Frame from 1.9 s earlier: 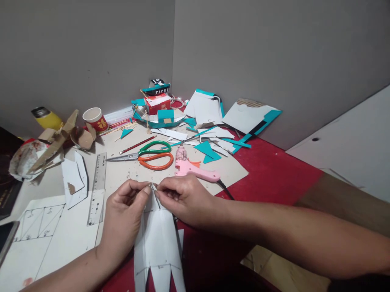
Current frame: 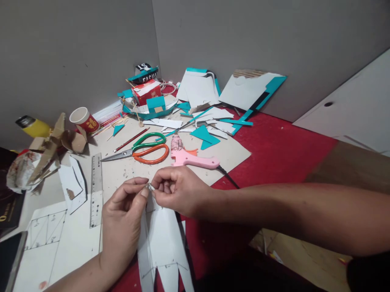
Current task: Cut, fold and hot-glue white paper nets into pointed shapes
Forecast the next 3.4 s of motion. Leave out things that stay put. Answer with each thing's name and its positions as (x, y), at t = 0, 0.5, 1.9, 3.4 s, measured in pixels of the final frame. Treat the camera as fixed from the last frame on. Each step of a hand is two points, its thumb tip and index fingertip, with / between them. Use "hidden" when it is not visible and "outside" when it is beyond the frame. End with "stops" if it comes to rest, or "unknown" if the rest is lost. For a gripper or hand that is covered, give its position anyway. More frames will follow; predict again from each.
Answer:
white paper net with pointed flaps: (161, 239) (162, 239) (159, 235) (156, 246)
left hand: (147, 188)/(148, 190) (149, 189)/(148, 192) (153, 189)/(148, 191) (152, 194)/(144, 197)
right hand: (155, 196)/(156, 195) (155, 195)/(156, 196) (153, 189)/(156, 187) (146, 194)/(156, 194)

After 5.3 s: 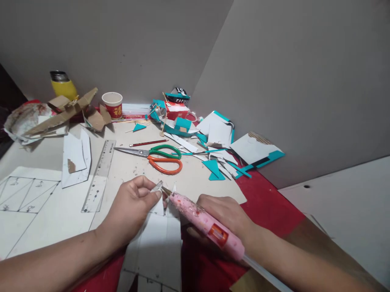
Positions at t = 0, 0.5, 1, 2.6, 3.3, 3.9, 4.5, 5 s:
pink hot glue gun: (206, 225) (202, 221) (201, 223) (204, 222) (201, 180) (198, 170) stops
right hand: (191, 228)/(203, 224) (189, 225)/(199, 222) (187, 225)/(198, 224) (188, 224)/(199, 225) (208, 189)/(206, 176) (173, 195)/(168, 201) (170, 195)/(165, 200) (169, 196)/(164, 198)

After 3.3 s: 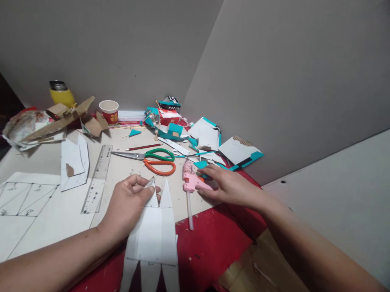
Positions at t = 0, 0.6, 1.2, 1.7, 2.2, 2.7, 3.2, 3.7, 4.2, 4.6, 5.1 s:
white paper net with pointed flaps: (152, 234) (153, 239) (153, 238) (151, 239) (152, 244) (152, 240) (153, 243) (150, 246) (150, 249) stops
pink hot glue gun: (193, 179) (188, 167) stops
left hand: (159, 186)/(152, 190) (161, 189)/(151, 191) (159, 188)/(151, 191) (160, 188)/(152, 191) (166, 192)/(157, 195) (162, 189)/(163, 196) (162, 193)/(164, 201) (161, 195)/(160, 202) (165, 194)/(161, 203) (166, 194)/(161, 202) (165, 195)/(162, 200)
right hand: (200, 188)/(198, 176) (168, 192)/(164, 198) (165, 192)/(161, 197) (165, 193)/(160, 196) (162, 187)/(162, 189) (163, 188)/(166, 188) (163, 192)/(165, 192) (162, 195)/(163, 194) (163, 193)/(164, 193) (166, 190)/(164, 189) (162, 191)/(160, 190)

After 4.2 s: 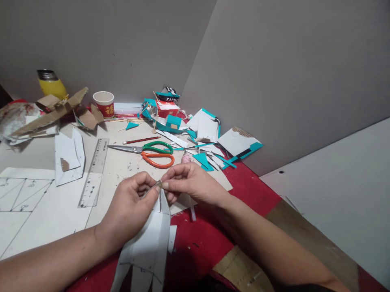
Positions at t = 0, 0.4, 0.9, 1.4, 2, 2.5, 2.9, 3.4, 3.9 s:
white paper net with pointed flaps: (149, 241) (149, 241) (149, 242) (149, 220) (150, 234) (155, 239) (157, 232) (161, 232) (161, 231)
left hand: (163, 186)/(159, 195) (164, 186)/(159, 194) (164, 187)/(160, 193) (163, 183)/(161, 183) (168, 191)/(170, 193) (168, 191)/(166, 198) (168, 187)/(167, 190) stops
right hand: (161, 185)/(162, 185) (164, 183)/(162, 181) (160, 183)/(158, 183) (170, 170)/(171, 174) (165, 180)/(165, 186) (163, 181)/(170, 185) (163, 184)/(163, 187) (165, 184)/(159, 185) (164, 185)/(159, 182)

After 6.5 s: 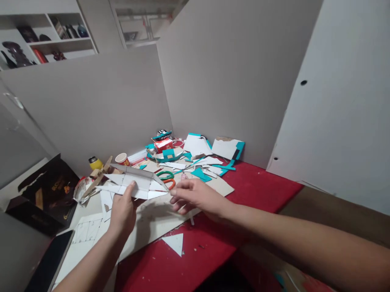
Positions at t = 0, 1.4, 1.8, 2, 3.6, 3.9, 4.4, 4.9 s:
white paper net with pointed flaps: (135, 182) (158, 202) (157, 203) (156, 201) (146, 201) (139, 197) (136, 199) (141, 200)
pink hot glue gun: (188, 175) (188, 175) (188, 175) (188, 175) (188, 175) (188, 175) (195, 189) (190, 204)
left hand: (137, 182)/(140, 183) (161, 218)/(164, 222) (161, 220)/(163, 224) (163, 221)/(165, 219) (163, 214)/(162, 210) (153, 206)/(154, 211) (148, 204)/(152, 217) (145, 201)/(150, 202)
right hand: (169, 192)/(174, 196) (168, 221)/(163, 218) (167, 221)/(163, 218) (166, 221)/(160, 212) (168, 209)/(170, 214) (201, 197)/(198, 191) (207, 192)/(199, 185) unknown

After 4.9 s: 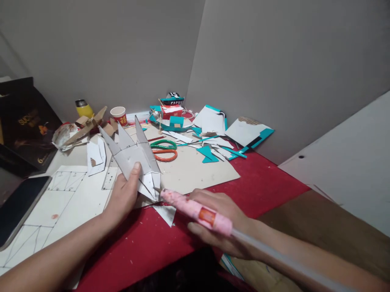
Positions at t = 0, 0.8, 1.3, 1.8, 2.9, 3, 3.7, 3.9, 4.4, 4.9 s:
white paper net with pointed flaps: (135, 161) (138, 165) (133, 162) (132, 160) (149, 153) (150, 152) (149, 155) (149, 156) (147, 156) (145, 155)
pink hot glue gun: (190, 178) (172, 209) (179, 217) (207, 157) (196, 168) stops
left hand: (140, 164)/(144, 166) (142, 167)/(145, 164) (137, 164)/(141, 162) (137, 165)/(141, 163) (153, 171)/(149, 175) (157, 174)/(153, 177) (156, 182)/(154, 182) (156, 183)/(153, 185) (154, 182)/(152, 184) (152, 181)/(151, 183)

